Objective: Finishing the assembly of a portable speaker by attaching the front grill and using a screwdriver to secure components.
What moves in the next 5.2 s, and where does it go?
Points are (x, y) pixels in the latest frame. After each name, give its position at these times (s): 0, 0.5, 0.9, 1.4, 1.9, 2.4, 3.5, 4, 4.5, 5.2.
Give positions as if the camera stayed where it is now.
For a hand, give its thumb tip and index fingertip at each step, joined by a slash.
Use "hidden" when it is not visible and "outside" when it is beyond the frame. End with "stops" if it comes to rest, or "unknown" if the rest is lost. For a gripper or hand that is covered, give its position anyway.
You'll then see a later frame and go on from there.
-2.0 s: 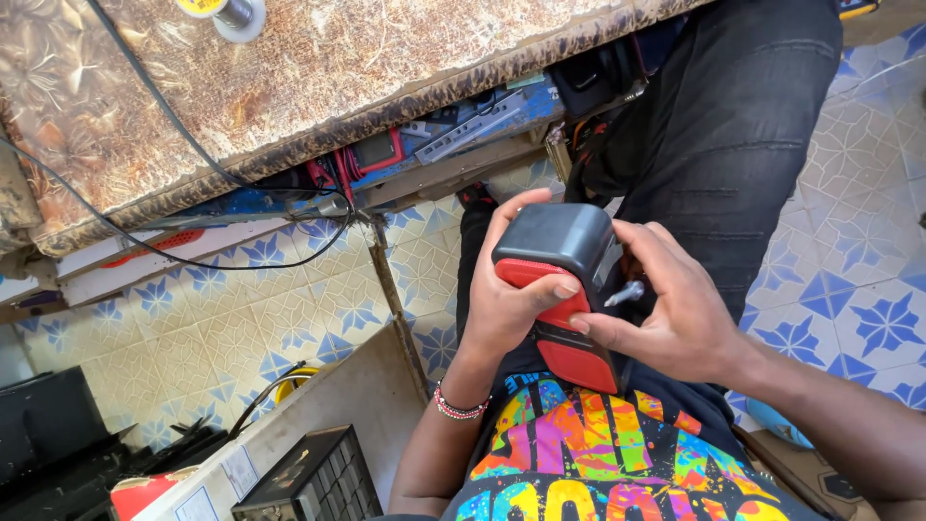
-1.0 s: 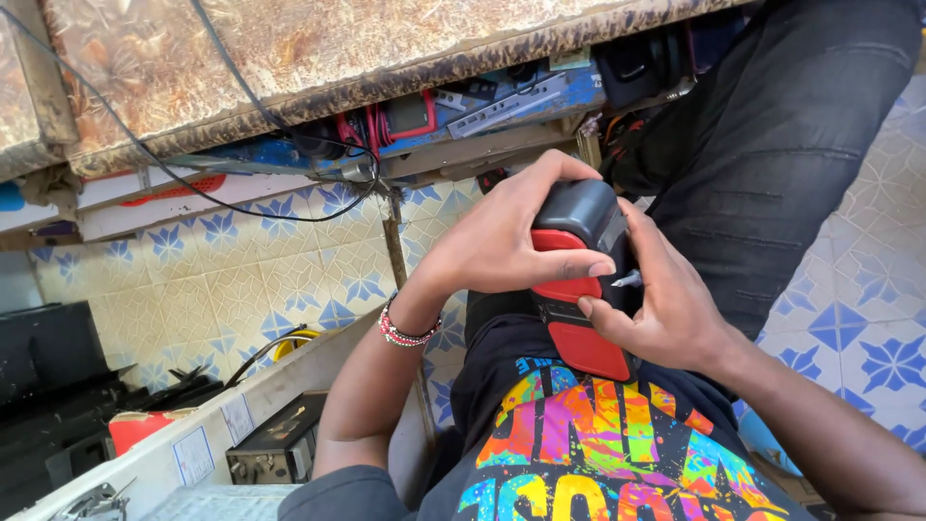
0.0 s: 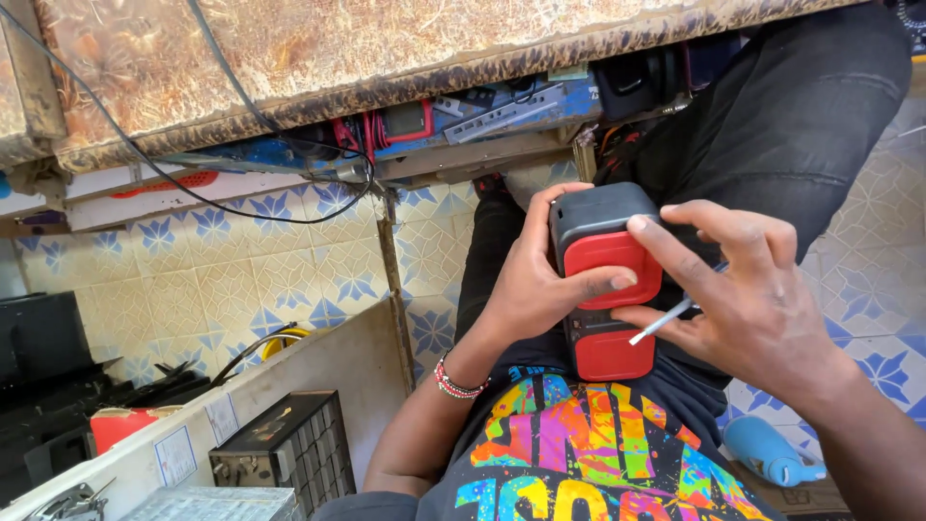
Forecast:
black and red portable speaker: (605, 278) (608, 276) (620, 283) (623, 286) (628, 287) (630, 293) (630, 281) (621, 285) (629, 285) (644, 284)
red square speaker grille: (612, 268) (615, 268) (632, 274) (633, 273) (643, 280) (668, 288) (701, 255) (642, 249) (651, 254) (673, 259)
small clear-handled screwdriver: (671, 314) (666, 312) (704, 302) (767, 247) (720, 280) (738, 246) (763, 244) (689, 234) (687, 277) (726, 289)
left hand: (625, 276)/(588, 193) (591, 239)/(587, 190) (570, 226)/(604, 186) (577, 228)/(612, 187) (608, 242)/(619, 192) (603, 238)/(651, 194) (606, 214)/(632, 176) (593, 206)/(628, 177) (621, 290)/(633, 176) (639, 283)/(647, 182)
right hand: (619, 317)/(639, 226) (620, 312)/(643, 226) (646, 285)/(662, 233) (671, 243)/(658, 227) (653, 260)/(694, 254) (676, 233)/(729, 280) (710, 242)/(703, 200) (640, 238)/(646, 215) (640, 253)/(657, 203) (663, 270)/(687, 209)

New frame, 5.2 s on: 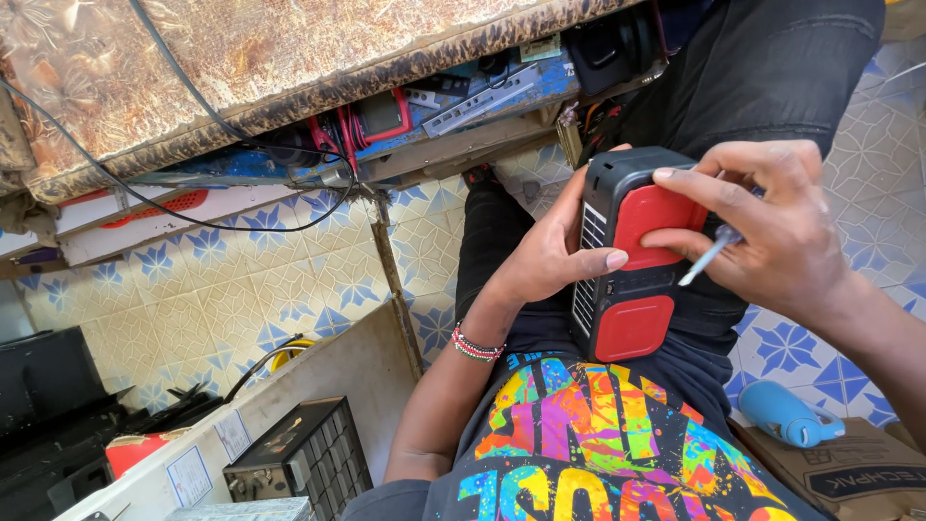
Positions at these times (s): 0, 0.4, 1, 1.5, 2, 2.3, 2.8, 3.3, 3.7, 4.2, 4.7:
black and red portable speaker: (631, 255) (626, 253) (625, 251) (602, 253) (607, 249) (597, 255) (600, 249) (644, 241) (656, 244) (677, 295) (617, 253)
red square speaker grille: (657, 226) (650, 227) (647, 230) (602, 229) (608, 227) (594, 263) (605, 270) (654, 279) (660, 285) (698, 345) (623, 294)
small clear-handled screwdriver: (713, 250) (712, 245) (715, 252) (679, 223) (678, 226) (676, 243) (714, 236) (754, 345) (764, 362) (789, 372) (714, 300)
left hand: (624, 253)/(625, 152) (617, 248)/(616, 164) (609, 243)/(602, 175) (573, 219)/(596, 170) (588, 247)/(579, 157) (552, 231)/(587, 158) (595, 260)/(575, 174) (687, 289)/(609, 184) (694, 311)/(620, 191) (711, 386)/(643, 244) (653, 316)/(596, 199)
right hand: (649, 239)/(667, 174) (644, 234)/(654, 178) (639, 250)/(673, 161) (628, 258)/(619, 206) (636, 259)/(630, 189) (628, 276)/(631, 209) (637, 289)/(669, 170) (700, 285)/(721, 263) (729, 311)/(718, 270) (807, 364)/(805, 357) (744, 318)/(726, 286)

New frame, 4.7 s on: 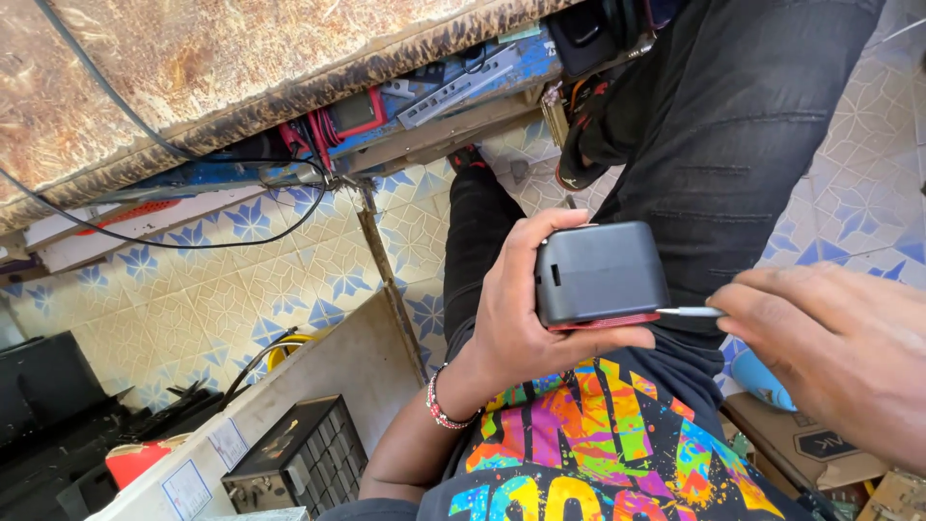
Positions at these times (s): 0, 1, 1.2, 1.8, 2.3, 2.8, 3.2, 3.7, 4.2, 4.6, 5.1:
black and red portable speaker: (600, 276) (585, 276) (587, 273) (593, 258) (597, 247) (599, 249) (577, 247) (556, 253) (562, 257) (584, 257) (595, 265)
red square speaker grille: (608, 321) (586, 323) (584, 319) (590, 297) (600, 284) (602, 287) (569, 276) (557, 285) (561, 295) (585, 296) (594, 306)
small clear-handled screwdriver: (705, 311) (663, 323) (657, 317) (651, 292) (644, 267) (648, 274) (626, 265) (625, 219) (636, 229) (637, 212) (658, 229)
left hand: (640, 344)/(576, 216) (634, 330)/(567, 221) (635, 324)/(567, 218) (639, 303)/(582, 208) (647, 297)/(576, 190) (651, 297)/(587, 196) (626, 277)/(569, 187) (556, 273)/(544, 178) (573, 284)/(551, 195) (563, 295)/(555, 178) (583, 311)/(569, 202)
right hand: (736, 330)/(717, 296) (709, 334)/(667, 308) (707, 331)/(674, 304) (734, 309)/(674, 278) (727, 272)/(701, 277) (753, 273)/(696, 268) (684, 260)/(684, 268) (584, 283)/(569, 177) (585, 288)/(576, 192) (596, 291)/(590, 193) (600, 306)/(593, 210)

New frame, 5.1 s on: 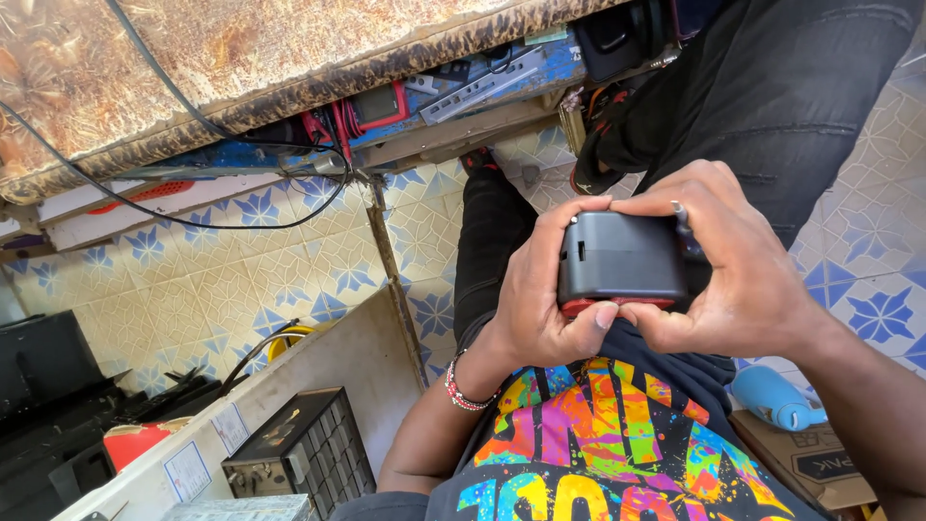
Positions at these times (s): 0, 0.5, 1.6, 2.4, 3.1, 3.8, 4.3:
black and red portable speaker: (622, 263) (628, 252) (602, 221) (613, 226) (641, 233) (659, 243) (680, 261)
red square speaker grille: (619, 304) (619, 297) (616, 192) (631, 222) (676, 253) (681, 277) (696, 296)
small clear-handled screwdriver: (686, 232) (694, 225) (670, 187) (679, 151) (706, 174) (718, 202) (727, 219)
left hand: (612, 306)/(599, 201) (606, 295)/(606, 186) (559, 191)/(586, 161) (589, 232)/(575, 160) (633, 278)/(599, 191) (645, 290)/(631, 193) (659, 306)/(633, 215)
right hand: (623, 306)/(622, 210) (633, 298)/(627, 198) (649, 201)/(633, 151) (647, 246)/(625, 193) (652, 271)/(652, 162) (661, 291)/(641, 181) (672, 301)/(655, 205)

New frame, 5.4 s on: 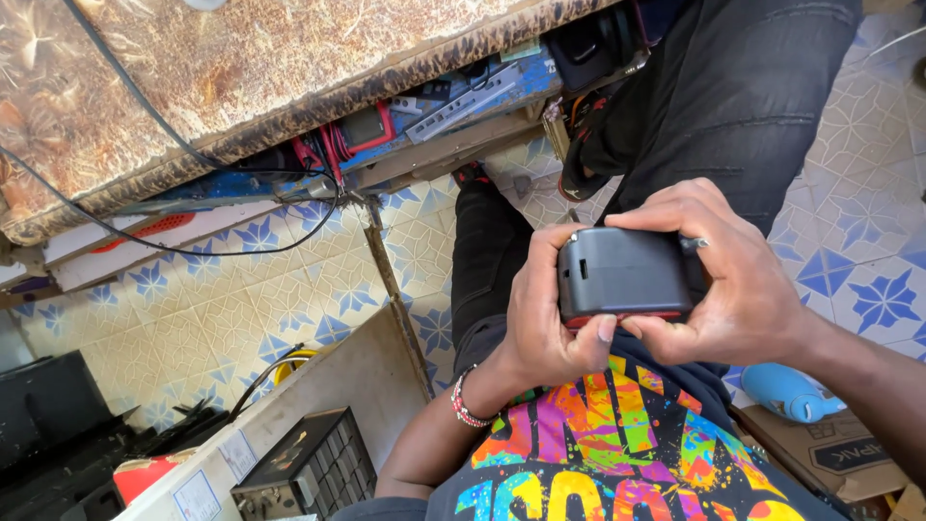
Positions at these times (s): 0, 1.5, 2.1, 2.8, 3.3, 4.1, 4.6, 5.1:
black and red portable speaker: (625, 276) (604, 260) (602, 256) (588, 269) (595, 257) (597, 228) stops
red square speaker grille: (628, 318) (584, 305) (590, 301) (583, 314) (596, 297) (592, 270) (588, 271) (602, 270)
small clear-handled screwdriver: (693, 246) (677, 300) (660, 293) (654, 244) (664, 235) (626, 256) stops
left hand: (612, 316)/(584, 233) (615, 301)/(571, 214) (620, 296)/(565, 219) (595, 310)/(567, 216) (575, 294)/(574, 201) (614, 262)/(572, 180) (601, 261)/(563, 180) (599, 258)/(567, 186)
right hand: (623, 316)/(620, 220) (695, 310)/(636, 298) (664, 312)/(628, 294) (598, 315)/(591, 219) (611, 294)/(600, 201) (688, 258)/(642, 245) (666, 264)/(636, 252) (666, 252)/(635, 247)

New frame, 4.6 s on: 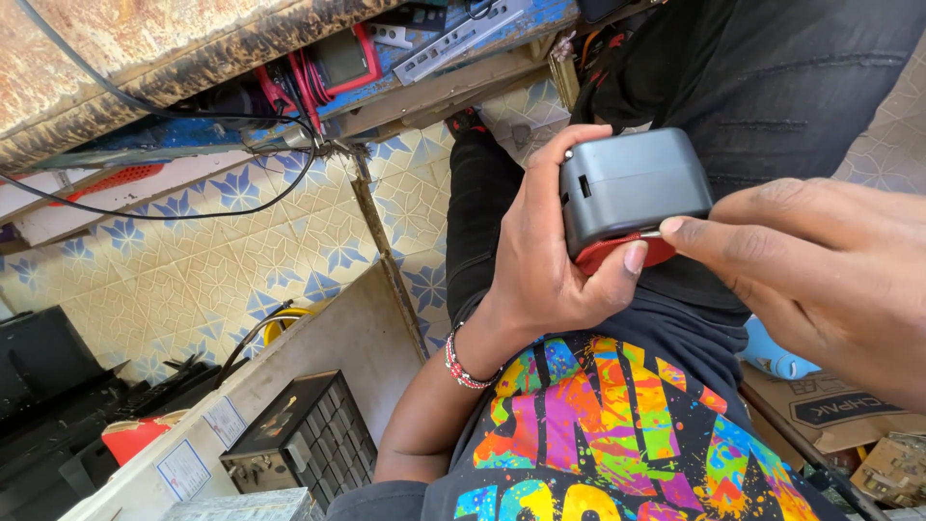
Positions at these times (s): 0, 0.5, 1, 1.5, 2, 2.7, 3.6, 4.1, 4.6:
black and red portable speaker: (632, 195) (632, 196) (639, 233) (645, 221) (578, 318) (567, 307) (572, 326) (519, 291) (547, 292)
red square speaker grille: (619, 253) (634, 251) (636, 285) (644, 271) (584, 346) (551, 354) (551, 379) (511, 303) (546, 306)
small clear-handled screwdriver: (654, 233) (656, 231) (700, 226) (723, 195) (766, 319) (714, 372) (713, 383) (654, 218) (640, 233)
left hand: (639, 242)/(592, 135) (634, 238)/(594, 143) (633, 281)/(609, 158) (641, 263)/(611, 150) (623, 355)/(601, 224) (600, 365)/(567, 239) (600, 378)/(562, 258) (496, 264)/(506, 175) (523, 267)/(535, 190)
right hand: (713, 244)/(676, 228) (711, 228)/(672, 220) (640, 282)/(624, 151) (654, 260)/(625, 147) (765, 351)/(701, 278) (736, 413)/(681, 363) (746, 395)/(643, 374) (621, 291)/(581, 181) (594, 325)/(581, 208)

